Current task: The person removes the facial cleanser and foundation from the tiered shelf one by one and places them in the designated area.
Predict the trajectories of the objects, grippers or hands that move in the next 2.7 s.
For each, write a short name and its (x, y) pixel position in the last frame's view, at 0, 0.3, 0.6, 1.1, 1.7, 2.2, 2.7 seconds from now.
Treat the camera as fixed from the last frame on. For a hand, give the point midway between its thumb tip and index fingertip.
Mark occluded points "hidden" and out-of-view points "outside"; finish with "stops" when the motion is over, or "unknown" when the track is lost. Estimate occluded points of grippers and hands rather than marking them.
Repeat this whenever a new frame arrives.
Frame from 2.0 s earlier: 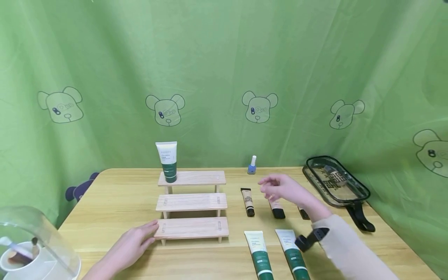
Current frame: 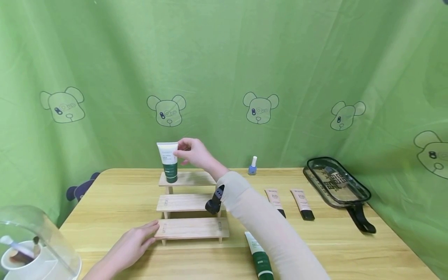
white and green facial cleanser tube: (169, 163) (170, 163) (175, 166) (202, 173) (240, 187) (275, 203) (306, 227)
right hand: (186, 152) (187, 153) (193, 155) (220, 161) (258, 175) (292, 189) (318, 206)

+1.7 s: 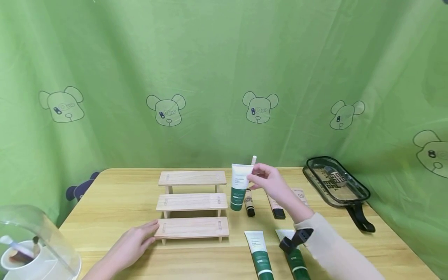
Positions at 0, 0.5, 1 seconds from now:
white and green facial cleanser tube: (239, 187) (274, 202) (306, 226)
right hand: (258, 175) (292, 188) (317, 206)

